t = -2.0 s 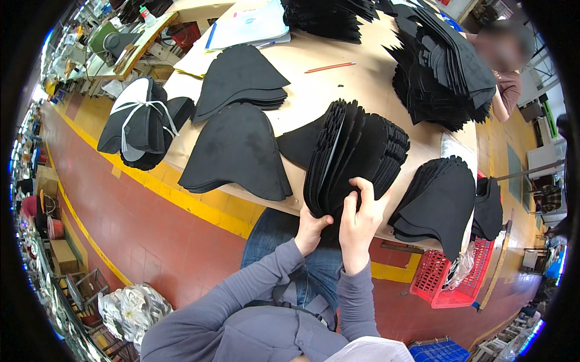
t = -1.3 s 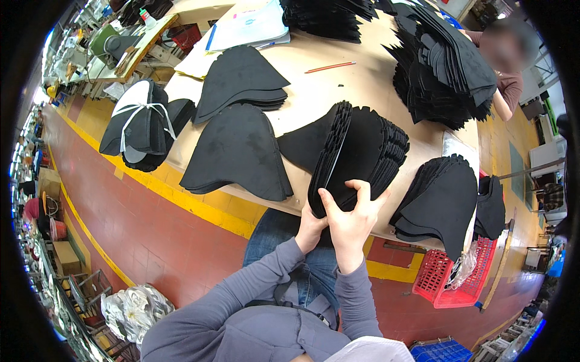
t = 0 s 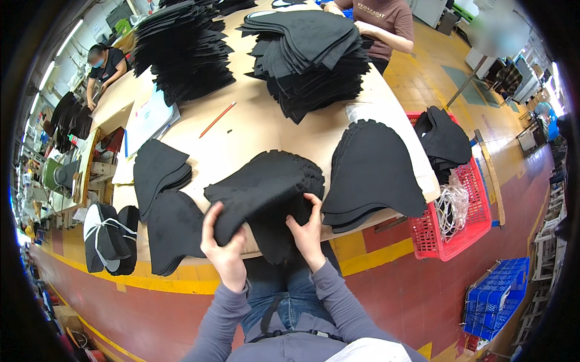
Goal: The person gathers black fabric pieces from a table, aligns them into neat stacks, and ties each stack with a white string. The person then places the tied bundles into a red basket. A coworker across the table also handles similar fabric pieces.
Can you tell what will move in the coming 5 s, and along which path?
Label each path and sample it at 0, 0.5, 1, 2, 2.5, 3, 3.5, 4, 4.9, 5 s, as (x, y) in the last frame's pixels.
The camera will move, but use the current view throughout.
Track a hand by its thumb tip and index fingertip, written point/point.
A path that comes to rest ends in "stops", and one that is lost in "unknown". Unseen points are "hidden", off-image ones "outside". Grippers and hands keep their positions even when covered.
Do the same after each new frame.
stack of black fabric pieces with grey patch: (276, 222) (262, 197) (266, 200) (197, 189) (182, 221) (210, 232) (183, 238) (213, 273) (233, 191) (234, 187)
stack of black fabric pieces: (263, 190) (360, 171) (368, 178) stops
stack of black fabric pieces: (174, 231) (174, 231) (174, 231) (174, 231) (177, 222) (180, 213) hidden hidden hidden hidden
left hand: (240, 232)/(221, 206) (413, 232)/(386, 187) (252, 238)/(249, 217) (153, 248)/(137, 221) (181, 247)/(157, 229) (193, 253)/(173, 229) (172, 259)/(164, 249) (196, 293)/(205, 285) (223, 237)/(207, 205) (222, 235)/(205, 202)
right hand: (289, 217)/(305, 194) (284, 217)/(305, 198) (285, 208)/(294, 194) (263, 205)/(277, 166) (215, 229)/(216, 197) (230, 228)/(229, 201) (207, 232)/(220, 208) (242, 290)/(249, 263) (264, 218)/(280, 177) (261, 220)/(277, 175)

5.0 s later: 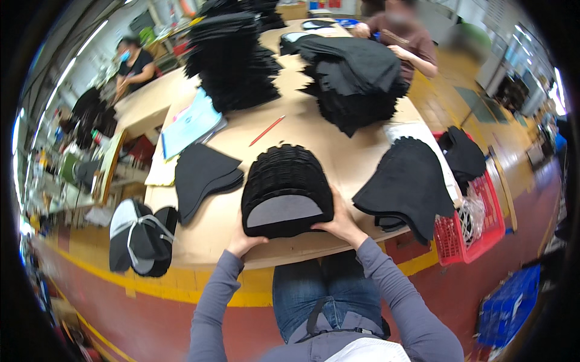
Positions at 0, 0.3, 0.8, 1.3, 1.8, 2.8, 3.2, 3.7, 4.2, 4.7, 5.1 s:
stack of black fabric pieces with grey patch: (286, 192) (286, 208) (295, 216) (299, 224) (299, 224) (299, 224) (299, 224) (299, 224) (299, 224) (311, 259) (315, 257)
white string: hidden hidden hidden hidden (456, 228) (357, 240) (239, 265) (306, 246) (304, 228) (316, 258) (318, 252)
left hand: (268, 239)/(251, 206) (262, 252)/(245, 219) (257, 223)/(267, 227) (256, 202)/(256, 202) (200, 159)/(197, 153) (305, 256)/(308, 239) (152, 250)/(130, 238) (266, 259)/(272, 247) (255, 244)/(261, 239) (267, 260)/(271, 263) (275, 262)/(281, 257)
right hand: (313, 222)/(331, 181) (316, 245)/(329, 199) (324, 220)/(329, 220) (467, 215)/(464, 212) (456, 227)/(458, 227) (312, 309)/(318, 309) (326, 250)/(319, 245) (355, 236)/(352, 234) (354, 222)/(348, 228) (356, 251)/(346, 255) (354, 243)/(344, 244)

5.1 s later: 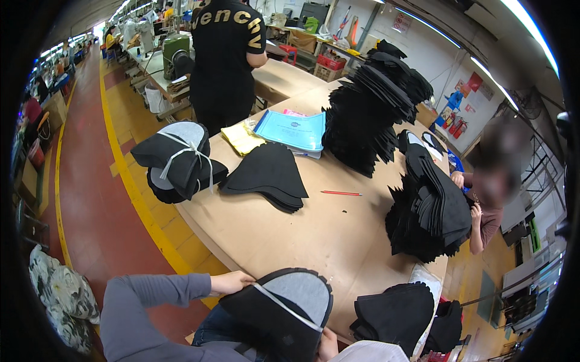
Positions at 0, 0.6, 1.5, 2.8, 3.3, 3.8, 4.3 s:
stack of black fabric pieces with grey patch: (285, 310) (293, 271) stops
white string: (287, 308) hidden hidden (270, 248) (268, 254) (268, 263) (263, 255)
left hand: (251, 284)/(257, 285) (255, 222)/(268, 221) (281, 256)/(287, 252) (266, 246)/(268, 244) (264, 250)/(267, 256) (260, 249)/(261, 250) (253, 240)/(257, 242)
right hand: (317, 324)/(310, 319) (346, 283)/(344, 269) (282, 238)/(289, 246) (273, 257)/(288, 238) (263, 263)/(266, 258) (260, 279)/(262, 282) (257, 255)/(252, 261)

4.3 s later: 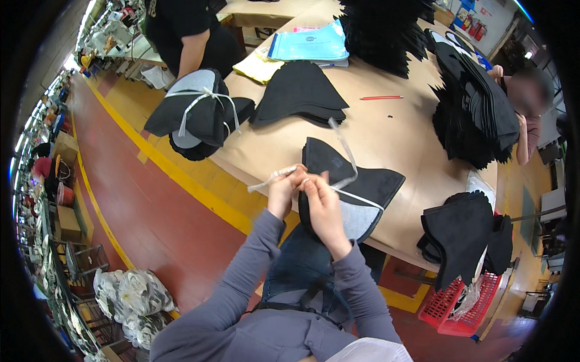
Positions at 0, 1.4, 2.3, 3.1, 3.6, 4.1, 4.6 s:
white string: (317, 183) (310, 167) (310, 171) (312, 177) (315, 182) (312, 180) (315, 185)
left hand: (302, 168)/(307, 170) (312, 171)/(319, 170) (307, 171)/(312, 170) (303, 177)/(308, 178) (306, 174)/(310, 175) (299, 165)/(305, 166) (292, 167)/(297, 164)
right hand: (310, 185)/(306, 192) (309, 147)/(311, 151) (318, 179)/(318, 177) (317, 180)/(320, 175) (323, 189)/(328, 188) (326, 191)/(329, 189) (326, 192)/(333, 199)

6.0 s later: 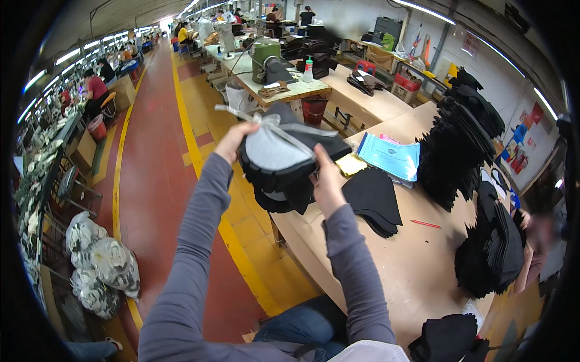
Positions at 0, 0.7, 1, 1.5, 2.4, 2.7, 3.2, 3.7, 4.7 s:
stack of black fabric pieces with grey patch: (283, 147) (301, 161) stops
stack of black fabric pieces: (444, 338) (444, 338) (444, 338) (442, 344) (417, 357) outside (390, 325) (393, 325) (403, 291)
white string: (270, 125) (283, 141) stops
left hand: (259, 126)/(264, 129) (318, 240)/(318, 230) (425, 312)/(434, 298) (436, 339)/(438, 318) (410, 349)/(409, 331) (401, 356)/(407, 337) (385, 318)/(382, 304) (371, 327)/(381, 306) (377, 298)/(401, 254)
right hand: (319, 149)/(322, 152) outside outside outside outside outside (393, 347)/(419, 348) (389, 348)/(412, 347) (398, 314)/(431, 304)

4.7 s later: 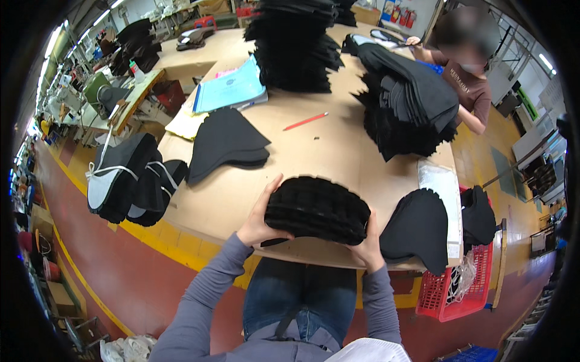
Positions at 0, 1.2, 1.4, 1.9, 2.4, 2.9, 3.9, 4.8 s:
stack of black fabric pieces: (317, 210) (300, 235) (301, 234) (308, 220) (316, 233) (321, 223) (334, 199) (334, 204)
thin bunch of black fabric pieces: hidden (333, 194) (393, 193) (427, 223) stops
left hand: (293, 235)/(279, 176) (278, 214)/(270, 179) (276, 221)/(273, 192) (281, 250)/(261, 182) (291, 234)/(285, 192) (292, 223)/(290, 169) (315, 185)/(321, 154) (313, 226)/(317, 165)
right hand: (335, 233)/(363, 201) (375, 208)/(360, 213) (444, 210)/(419, 219) (322, 256)/(360, 206) (334, 244)/(362, 213) (344, 232)/(371, 213) (341, 222)/(367, 195) (342, 229)/(366, 211)

